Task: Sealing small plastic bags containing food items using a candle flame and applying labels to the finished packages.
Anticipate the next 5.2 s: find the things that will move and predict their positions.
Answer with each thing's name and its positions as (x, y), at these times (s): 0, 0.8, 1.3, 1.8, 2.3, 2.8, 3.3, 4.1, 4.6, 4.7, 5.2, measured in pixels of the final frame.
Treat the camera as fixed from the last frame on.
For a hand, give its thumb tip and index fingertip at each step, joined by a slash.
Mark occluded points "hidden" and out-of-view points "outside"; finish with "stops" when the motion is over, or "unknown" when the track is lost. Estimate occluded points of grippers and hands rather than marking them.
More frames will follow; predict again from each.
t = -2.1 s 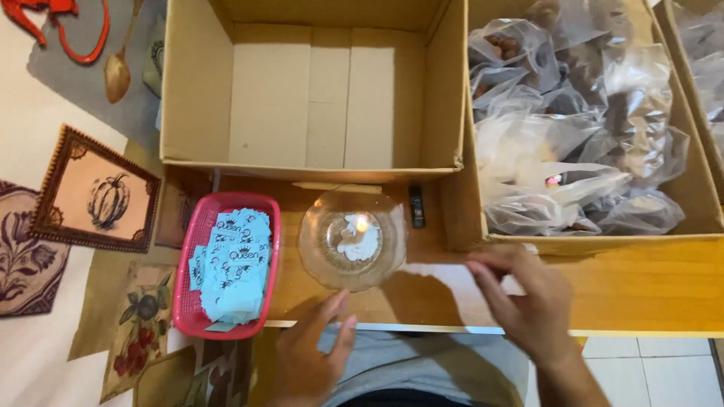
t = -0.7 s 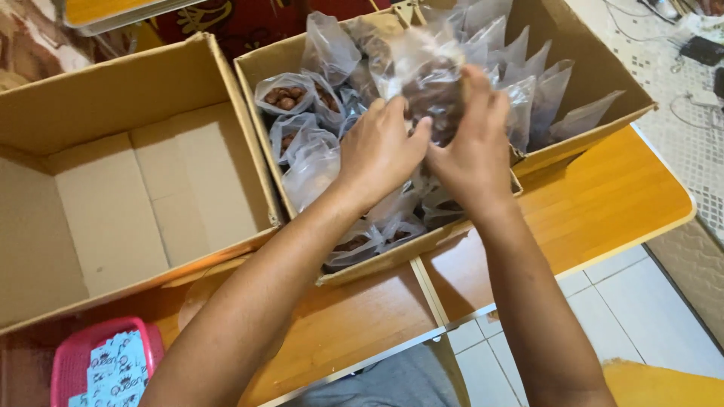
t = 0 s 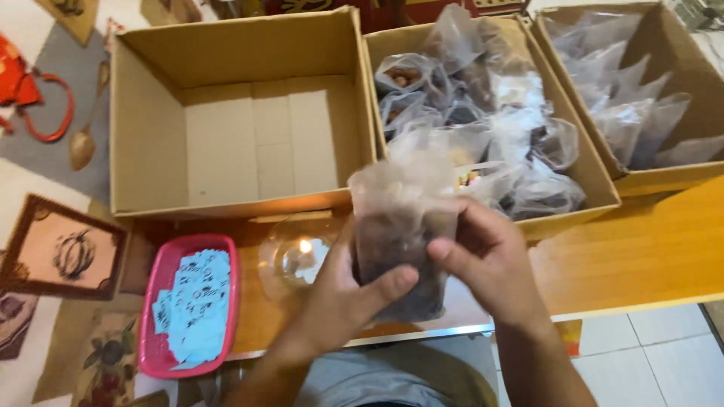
clear plastic bag of dark food: (402, 243) (333, 339) (326, 362) (285, 353) (283, 339) (294, 340) (299, 352) (298, 371) (293, 380) (294, 381) (263, 384)
left hand: (410, 272)/(402, 218) (339, 351)/(351, 307) (324, 382)/(336, 352) (294, 368)/(305, 352) (271, 359)/(289, 314) (267, 340)/(281, 322) (271, 361)/(289, 295) (308, 347)/(295, 373) (333, 376)/(332, 346) (333, 379)/(332, 345) outside/(281, 362)
right hand: (433, 246)/(428, 224) (372, 315)/(369, 329) (315, 325)/(312, 319) (312, 342)/(319, 343) (328, 319)/(328, 316) (342, 325)/(346, 314) (348, 311)/(349, 307) (298, 319)/(309, 323) (283, 329)/(311, 326) (287, 330)/(318, 330) (228, 330)/(249, 319)

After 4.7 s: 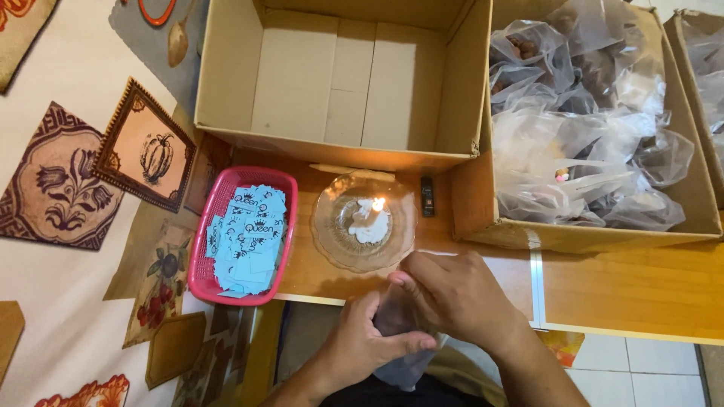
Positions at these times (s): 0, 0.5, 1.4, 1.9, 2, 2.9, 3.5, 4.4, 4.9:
clear plastic bag of dark food: (402, 331) (352, 327) (238, 304) (285, 310) (296, 311) (355, 307) (354, 289) stops
light blue Queen paper label: hidden hidden (238, 231) (294, 262) (306, 264) (362, 292) (361, 279) (359, 292) (355, 305)
left hand: (433, 337)/(421, 305) (366, 354)/(356, 309) (237, 318)/(236, 285) (275, 319)/(287, 277) (284, 318)/(300, 281) (346, 305)/(363, 279) (366, 340)/(352, 259) (366, 325)/(352, 258) (335, 295)/(348, 251)
right hand: (400, 280)/(423, 287) (326, 267)/(345, 261) (232, 223)/(232, 223) (310, 251)/(309, 251) (317, 248)/(307, 251) (368, 316)/(371, 270) (367, 274)/(372, 282) (367, 287)/(373, 280) (361, 295)/(366, 289)

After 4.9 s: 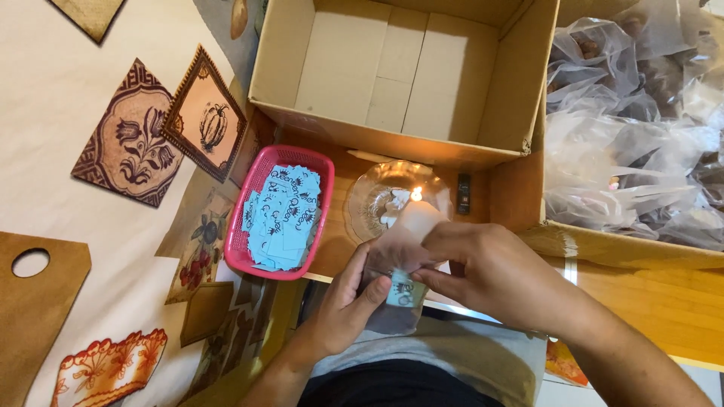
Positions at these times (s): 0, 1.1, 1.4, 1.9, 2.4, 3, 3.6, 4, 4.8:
clear plastic bag of dark food: (402, 274) (399, 284) (404, 300) (436, 328) (427, 274) (484, 258) (443, 304) (445, 298) (422, 291)
light blue Queen paper label: (405, 289) (394, 297) (393, 318) (423, 345) (421, 303) (487, 279) (451, 330) (442, 328) (426, 316)
left hand: (389, 277)/(397, 237) (377, 279)/(398, 255) (392, 323)/(407, 263) (415, 347)/(422, 308) (414, 307)/(421, 260) (417, 314)/(407, 322) (427, 334)/(423, 253) (445, 323)/(434, 276) (407, 303)/(410, 260)
right hand: (413, 280)/(417, 275) (424, 284)/(426, 271) (449, 294)/(436, 285) (439, 285)/(424, 276) (465, 296)/(420, 225) (547, 226)/(529, 212) (476, 273)/(450, 261) (530, 267)/(494, 236) (460, 281)/(456, 274)

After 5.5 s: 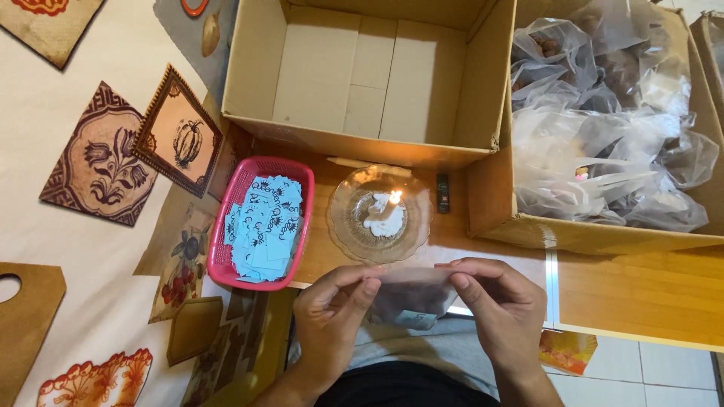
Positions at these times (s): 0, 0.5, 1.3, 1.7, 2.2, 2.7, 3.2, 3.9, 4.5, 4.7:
left hand: (375, 283)/(381, 274) (374, 288)/(379, 279) (381, 303)/(386, 296) (375, 293)/(380, 273) (375, 293)/(375, 279) (386, 289)/(385, 284) (406, 285)/(398, 285) (387, 286)/(388, 290) (372, 285)/(376, 283) (367, 283)/(370, 280)
right hand: (454, 277)/(453, 268) (465, 286)/(466, 280) (469, 302)/(471, 295) (460, 289)/(462, 269) (464, 277)/(460, 278) (469, 275)/(468, 274) (413, 287)/(414, 279) (429, 289)/(427, 281) (457, 286)/(454, 278) (467, 283)/(463, 280)

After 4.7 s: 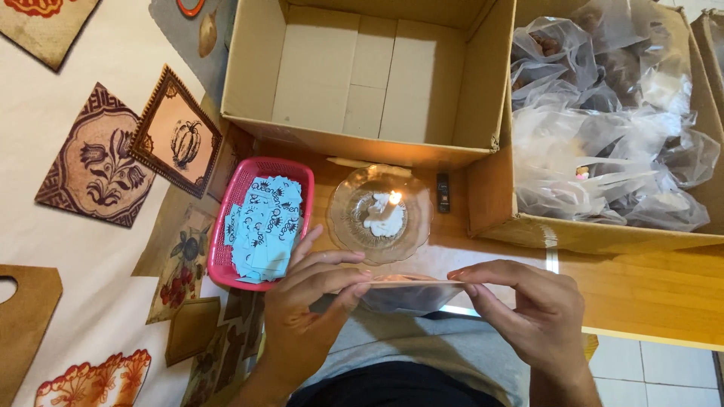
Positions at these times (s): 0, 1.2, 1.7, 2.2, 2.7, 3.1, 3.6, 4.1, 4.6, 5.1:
left hand: (366, 284)/(369, 281) (369, 286)/(372, 287) (368, 293)/(376, 295) (355, 295)/(376, 308) (377, 285)/(378, 269) (370, 286)/(375, 284) (381, 289)/(382, 290) (401, 298)/(395, 278) (377, 287)/(383, 282) (371, 281)/(374, 281)
right hand: (466, 283)/(462, 280) (468, 281)/(465, 270) (471, 284)/(466, 280) (471, 292)/(458, 302) (455, 287)/(465, 271) (461, 271)/(458, 274) (438, 299)/(437, 259) (403, 290)/(399, 283) (417, 290)/(414, 277) (435, 287)/(432, 275)

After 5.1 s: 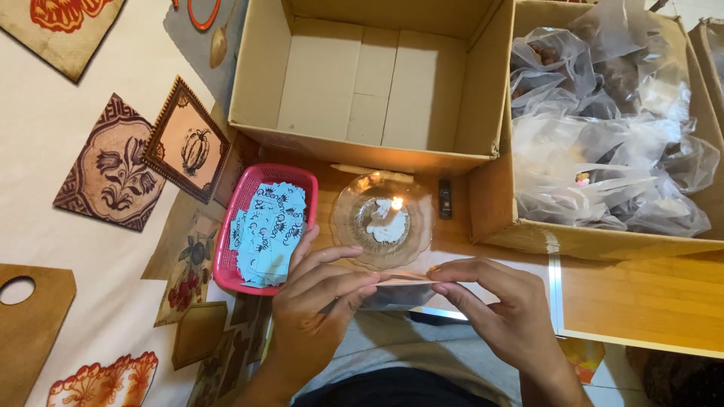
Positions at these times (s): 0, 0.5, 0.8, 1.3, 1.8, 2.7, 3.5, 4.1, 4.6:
clear plastic bag of dark food: (399, 292) (406, 298) (409, 301) (412, 296) (408, 292) (403, 283) (415, 290) (400, 290) (396, 291)
left hand: (373, 283)/(377, 283) (371, 282)/(376, 277) (367, 292)/(379, 289) (365, 293)/(380, 309) (364, 275)/(384, 279) (366, 273)/(374, 271) (385, 287)/(391, 285) (401, 287)/(394, 280) (397, 292)/(394, 272)
right hand: (437, 290)/(434, 278) (454, 284)/(450, 279) (463, 292)/(452, 291) (467, 297)/(452, 303) (454, 302)/(448, 296) (440, 295)/(438, 285) (448, 287)/(449, 273) (401, 285)/(405, 277) (410, 281)/(413, 277)

